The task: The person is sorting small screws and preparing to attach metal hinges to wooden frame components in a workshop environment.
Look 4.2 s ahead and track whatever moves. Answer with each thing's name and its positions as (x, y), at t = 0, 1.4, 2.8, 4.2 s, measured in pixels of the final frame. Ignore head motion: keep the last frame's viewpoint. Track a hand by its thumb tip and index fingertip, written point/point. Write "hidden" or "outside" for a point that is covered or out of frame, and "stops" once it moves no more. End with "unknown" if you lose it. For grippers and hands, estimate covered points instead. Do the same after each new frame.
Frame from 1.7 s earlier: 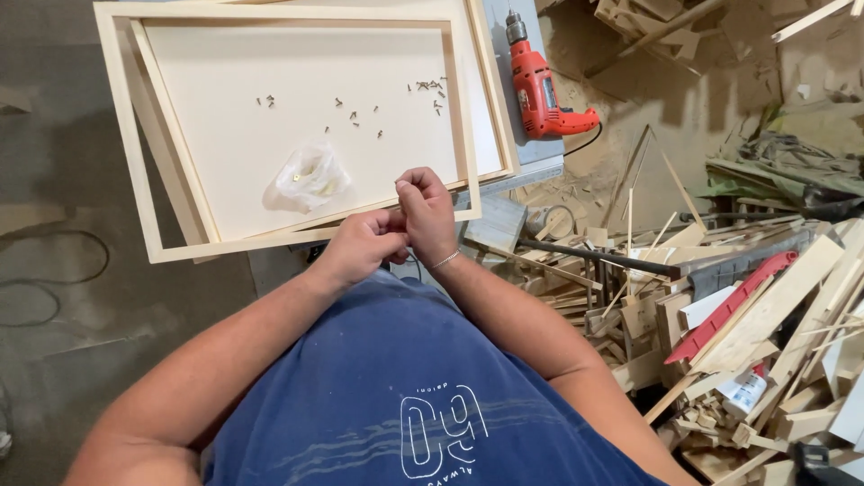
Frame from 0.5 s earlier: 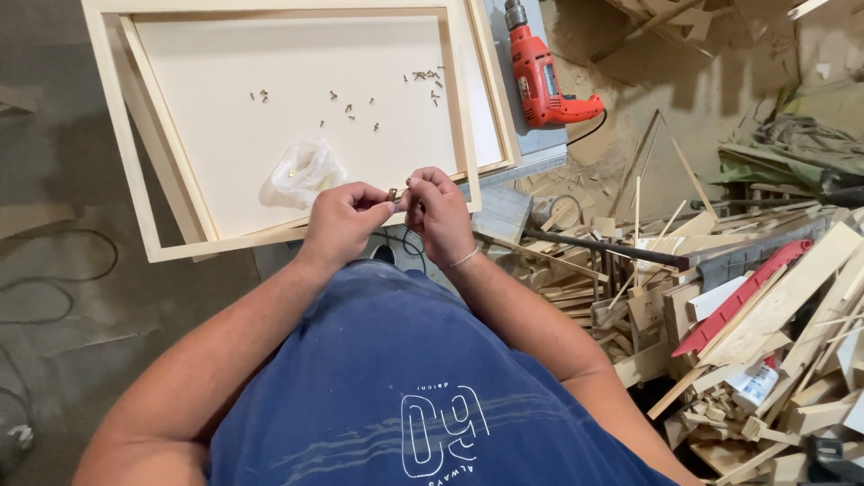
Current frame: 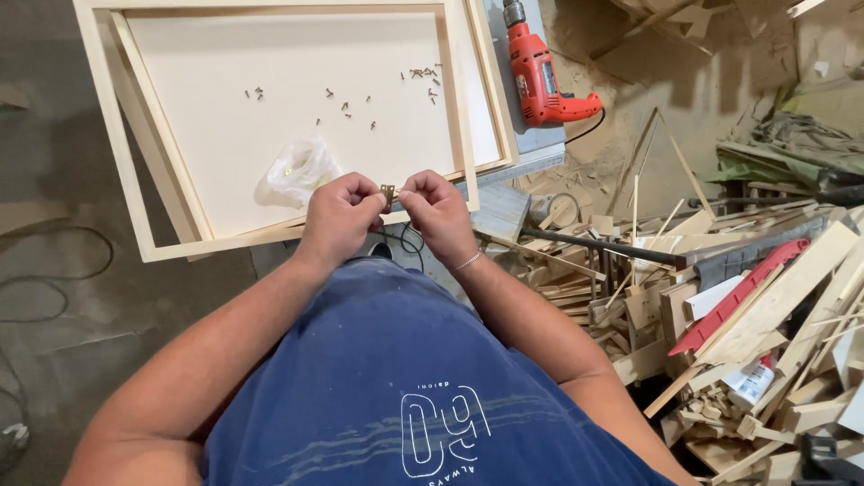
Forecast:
light wooden rectangular frame: (288, 116) (288, 116) (288, 116) (266, 116)
small brass hinge: (387, 194) (389, 199) (395, 218) (413, 213)
left hand: (382, 198)/(383, 199) (388, 204)/(387, 213) (390, 222)/(394, 224) (337, 215)/(340, 208)
right hand: (401, 194)/(403, 192) (395, 201)/(386, 190) (397, 217)/(395, 214) (412, 212)/(413, 213)

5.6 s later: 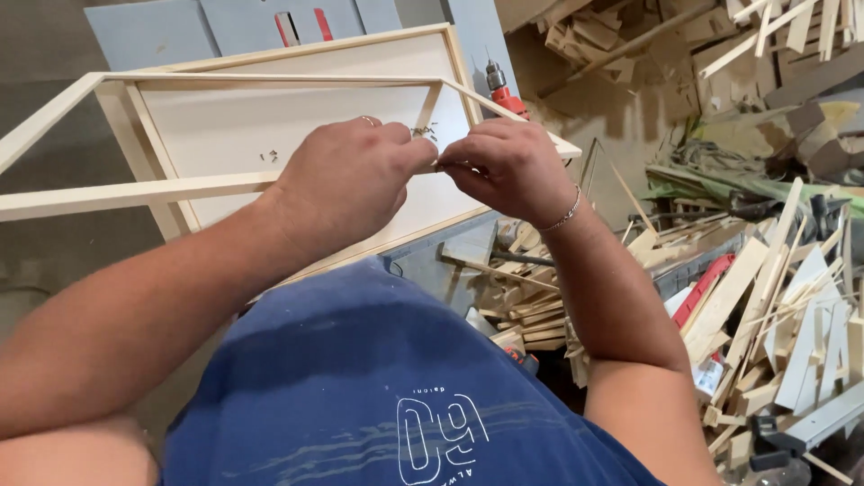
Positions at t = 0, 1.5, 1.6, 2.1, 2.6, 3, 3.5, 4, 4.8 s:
light wooden rectangular frame: (270, 132) (295, 145) (295, 143) (296, 143) (291, 145) (285, 145) (287, 148) (287, 145) (319, 144)
left hand: (400, 170)/(407, 170) (389, 160)/(424, 155) (388, 158)/(422, 156) (388, 165)/(416, 153) (388, 171)/(417, 162) (389, 176)/(416, 159) (389, 175)/(418, 166) stops
right hand: (450, 158)/(442, 161) (449, 153)/(461, 155) (443, 152)/(460, 155) (436, 148)/(459, 157) (449, 168)/(433, 149) (440, 162)/(450, 159) (443, 168)/(454, 162) (437, 170)/(455, 162) (435, 181)/(456, 170)

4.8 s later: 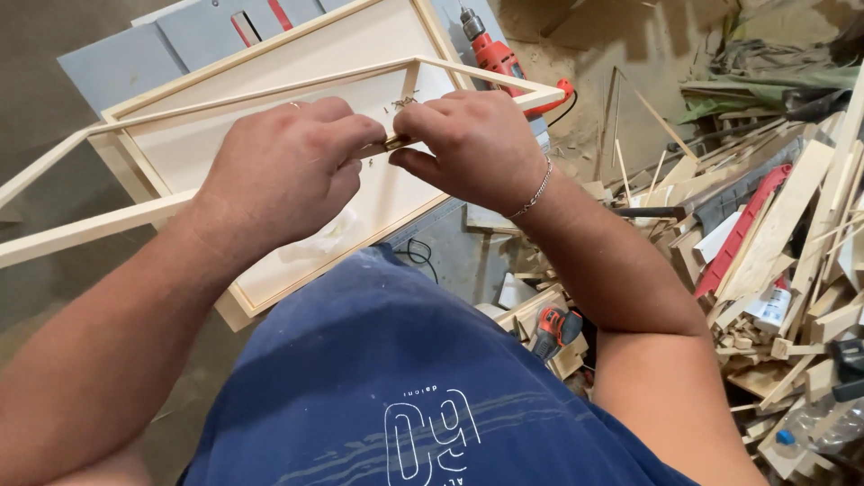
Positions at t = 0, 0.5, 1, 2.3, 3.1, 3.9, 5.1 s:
light wooden rectangular frame: (270, 138) (275, 136) (273, 135) (258, 149) (282, 185) (285, 168) (285, 168)
small brass hinge: (393, 140) (388, 148) (388, 146) (386, 162) (451, 209) (441, 231) (318, 239)
left hand: (351, 156)/(372, 141) (346, 163)/(372, 144) (346, 162)/(372, 141) (350, 181)/(378, 158) (382, 261)/(376, 254) (444, 240)/(441, 237) (312, 237)/(310, 237)
right hand: (397, 151)/(413, 134) (378, 145)/(417, 146) (376, 155)/(411, 144) (392, 160)/(397, 156) (455, 209)/(449, 205) (447, 230)/(441, 227) (327, 238)/(328, 244)

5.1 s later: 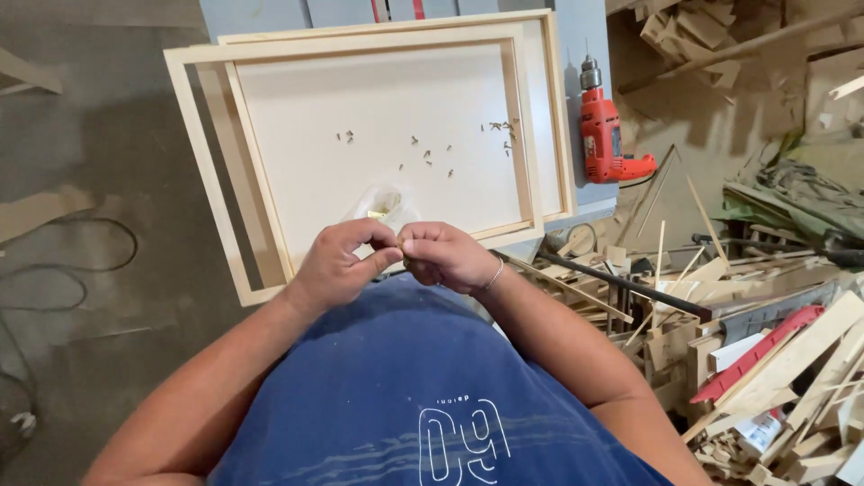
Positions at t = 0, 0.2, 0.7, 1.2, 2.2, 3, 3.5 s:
small brass hinge: (402, 248) (374, 219) (369, 199) (428, 189) hidden hidden hidden
clear plastic bag of hinges: (381, 208) (381, 208) (381, 208) (381, 208) (399, 211) hidden hidden
left hand: (404, 249)/(401, 248) (367, 222)/(371, 219) (353, 203)/(357, 202) (328, 153)/(324, 152) (374, 230)/(379, 213) (450, 176)/(448, 168) (450, 166)/(448, 174)
right hand: (405, 247)/(405, 254) (380, 222)/(382, 232) (376, 195)/(378, 206) (423, 194)/(430, 196) (435, 187)/(439, 196) (535, 168)/(454, 138) (516, 169)/(447, 144)

